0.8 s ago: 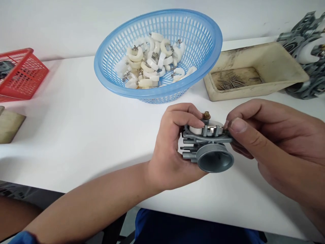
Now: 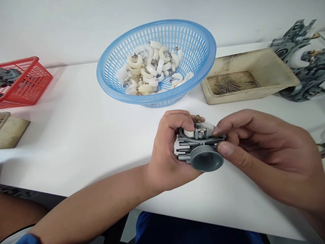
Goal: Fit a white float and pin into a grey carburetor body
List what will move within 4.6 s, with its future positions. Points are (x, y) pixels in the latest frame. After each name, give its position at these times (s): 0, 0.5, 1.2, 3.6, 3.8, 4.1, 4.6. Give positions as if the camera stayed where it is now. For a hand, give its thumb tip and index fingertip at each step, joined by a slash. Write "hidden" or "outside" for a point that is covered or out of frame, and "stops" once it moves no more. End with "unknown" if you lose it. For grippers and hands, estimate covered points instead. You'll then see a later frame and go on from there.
grey carburetor body with white float: (200, 144) (203, 147) (208, 139) hidden hidden outside outside
left hand: (232, 167)/(194, 134) (227, 173)/(201, 149) (215, 156)/(216, 139) (205, 146)/(215, 127) (204, 146)/(214, 129) (208, 149)/(219, 132) (206, 150)/(216, 134)
right hand: (215, 146)/(217, 138) (194, 180)/(191, 123) (204, 161)/(198, 121) unknown

